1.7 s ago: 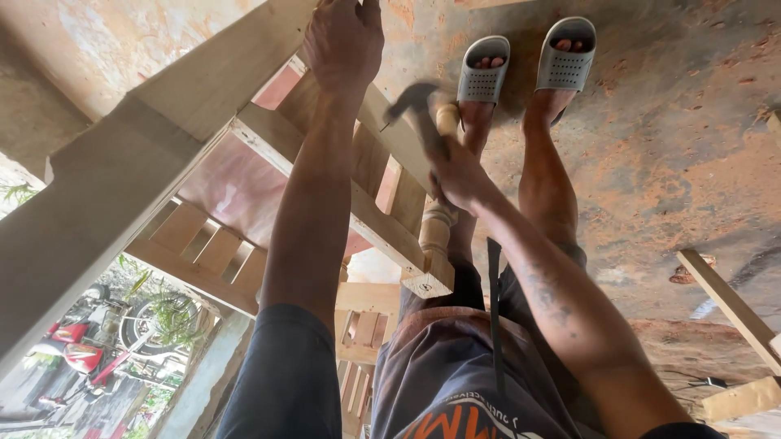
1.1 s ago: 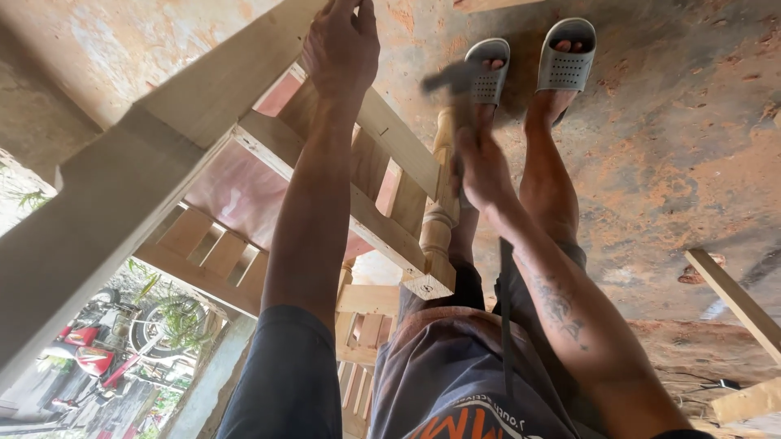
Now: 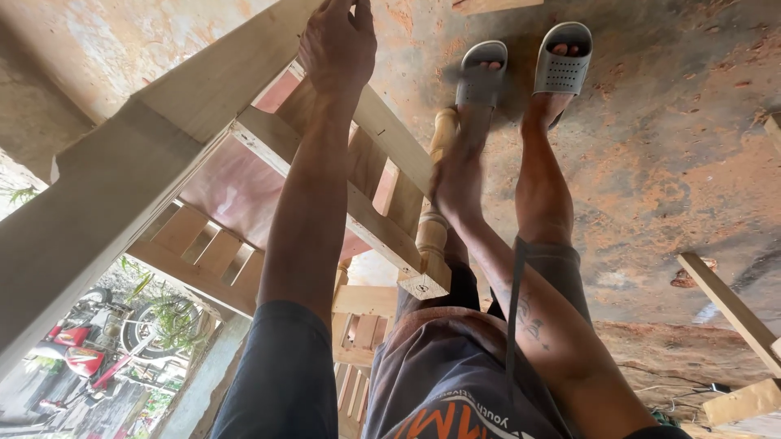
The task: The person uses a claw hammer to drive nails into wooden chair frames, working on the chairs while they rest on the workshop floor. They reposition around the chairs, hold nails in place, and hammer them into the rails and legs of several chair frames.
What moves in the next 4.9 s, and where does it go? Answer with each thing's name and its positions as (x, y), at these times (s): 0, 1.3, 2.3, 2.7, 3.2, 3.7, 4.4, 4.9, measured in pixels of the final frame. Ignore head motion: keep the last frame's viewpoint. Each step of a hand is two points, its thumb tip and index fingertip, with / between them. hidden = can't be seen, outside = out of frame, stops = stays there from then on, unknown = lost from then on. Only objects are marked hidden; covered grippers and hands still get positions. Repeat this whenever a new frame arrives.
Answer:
claw hammer: (471, 124) (475, 147) (446, 123) (414, 154) (584, 155) (625, 218) (582, 231) (502, 250)
left hand: outside/(358, 6) (363, 3)/(359, 10) (357, 11)/(353, 17) (382, 54)/(388, 43) (488, 183)/(500, 162) (571, 262)/(574, 234) (519, 246)/(547, 249) (453, 261)/(517, 275)
right hand: (456, 143)/(452, 151) (452, 168)/(449, 174) (426, 161)/(425, 170) (421, 166)/(417, 178) (526, 199)/(544, 189) (579, 269)/(598, 245) (542, 279)/(559, 259) (482, 284)/(502, 277)

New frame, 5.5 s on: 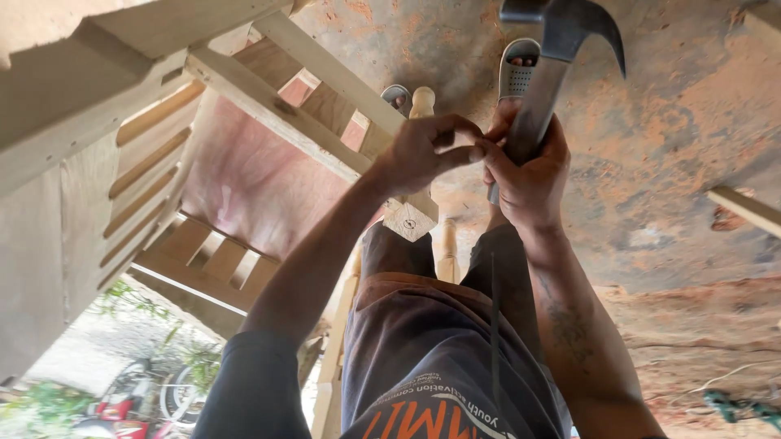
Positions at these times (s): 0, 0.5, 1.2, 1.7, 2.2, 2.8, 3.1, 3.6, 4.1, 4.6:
claw hammer: (543, 85) (573, 75) (521, 82) (478, 131) (473, 127) (470, 116) (498, 100) (499, 104) (453, 134) (456, 138)
small metal nail: hidden (504, 117) (444, 126) (419, 129) (421, 129) (421, 131) hidden hidden hidden hidden
left hand: (478, 154)/(476, 141) (506, 132)/(496, 124) (448, 120)/(450, 116) (416, 138)/(416, 132) (416, 139)/(418, 134) (414, 139)/(416, 133) (413, 141)/(414, 135) (408, 119)/(412, 118) (414, 79)/(402, 79) (402, 74)/(396, 77)
right hand: (482, 140)/(503, 117) (515, 120)/(534, 96) (483, 119)/(500, 115) (458, 160)/(472, 164) (462, 148)/(463, 160) (462, 138)/(464, 151) (479, 127)/(477, 138) (480, 125)/(475, 139) (466, 137)/(465, 153) (456, 150)/(457, 168)

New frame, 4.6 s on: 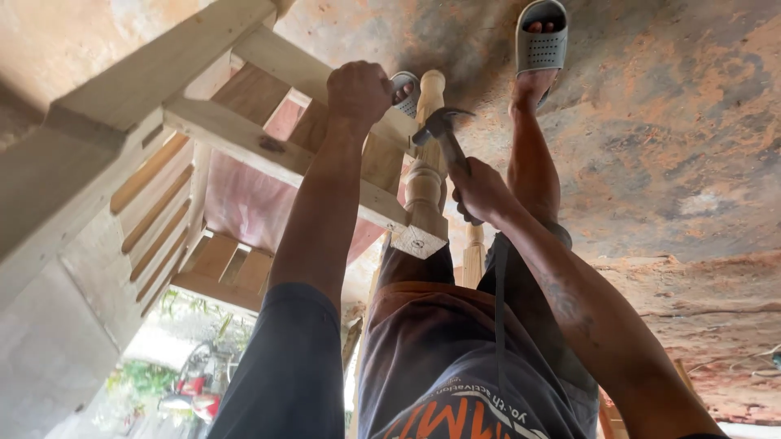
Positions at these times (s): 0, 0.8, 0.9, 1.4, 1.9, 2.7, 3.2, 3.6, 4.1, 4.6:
claw hammer: (449, 146) (432, 88) (430, 69) (467, 57) (475, 62) (443, 119) (473, 95) (476, 107) (435, 151) (473, 129)
left hand: (385, 78)/(379, 81) (303, 105)/(300, 115) (289, 188)/(296, 197) (381, 248)/(380, 265) (385, 247)/(382, 267) (385, 243)/(383, 263) (384, 245)/(382, 264) stops
right hand: (450, 161)/(454, 179) (473, 111)/(453, 98) (471, 104)/(451, 86) (453, 89)/(464, 83) (466, 93)/(470, 100) (449, 132)/(456, 149) (456, 127)/(459, 143) (454, 141)/(453, 160) (440, 169)/(444, 185) (456, 157)/(456, 174)

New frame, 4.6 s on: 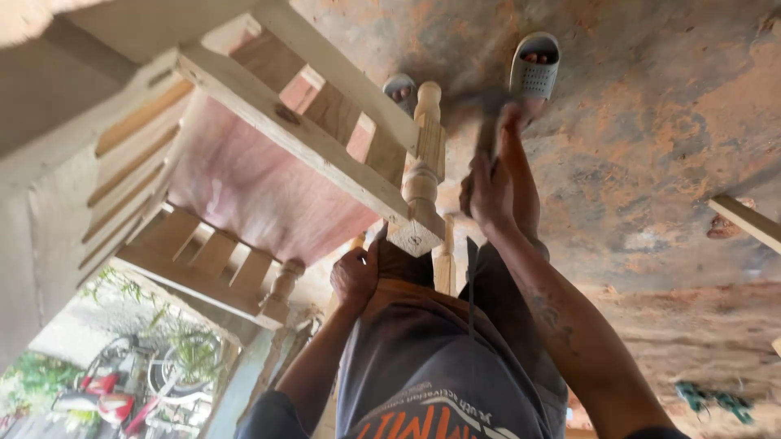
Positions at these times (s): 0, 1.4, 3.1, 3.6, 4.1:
claw hammer: (486, 137) (469, 140) hidden hidden hidden
left hand: (378, 246)/(370, 264) (393, 270)/(391, 286) outside/(420, 429) outside outside

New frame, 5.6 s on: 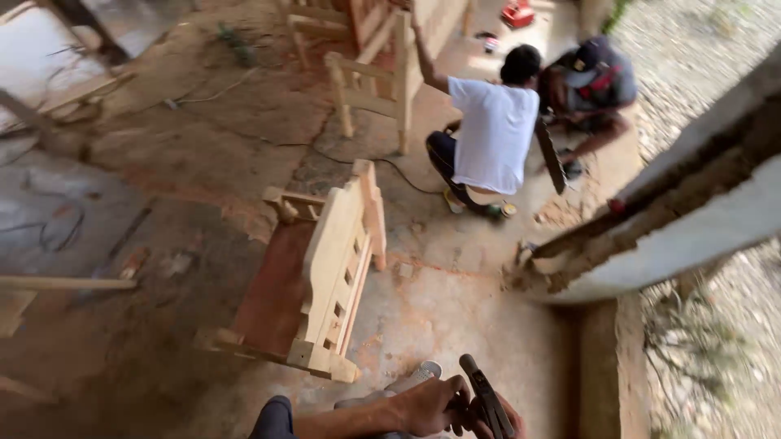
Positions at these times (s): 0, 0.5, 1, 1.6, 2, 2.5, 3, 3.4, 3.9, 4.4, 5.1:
claw hammer: hidden hidden (454, 340) outside outside outside outside outside outside outside outside
left hand: (458, 410)/(461, 400) (438, 343)/(444, 337) (428, 415)/(437, 412) outside outside outside outside outside outside outside outside

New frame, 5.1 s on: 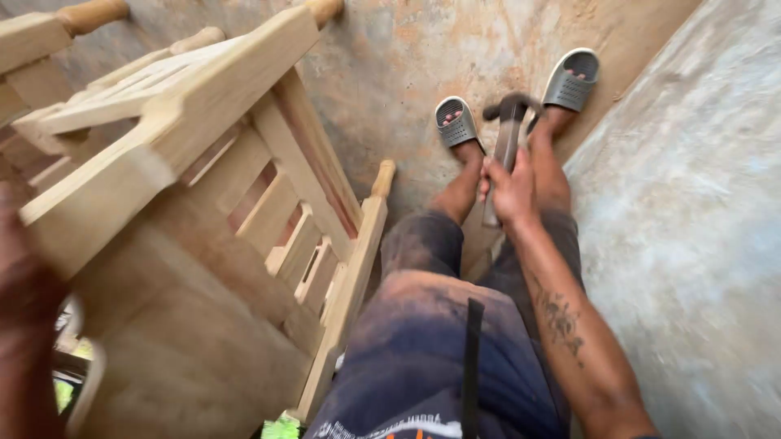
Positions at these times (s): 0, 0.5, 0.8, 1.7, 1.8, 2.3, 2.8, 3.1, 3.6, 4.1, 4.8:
claw hammer: (506, 144) (513, 187) (444, 149) outside outside outside outside outside outside outside outside
left hand: (18, 217)/(26, 203) (27, 227)/(19, 216) outside (201, 31)/(206, 30) (207, 32)/(211, 29) (212, 33)/(216, 30) (210, 33)/(214, 31) stops
right hand: (486, 169)/(493, 167) (495, 195)/(503, 193) (431, 168)/(441, 169) (187, 13)/(202, 2) (177, 9)/outside outside outside outside outside outside outside

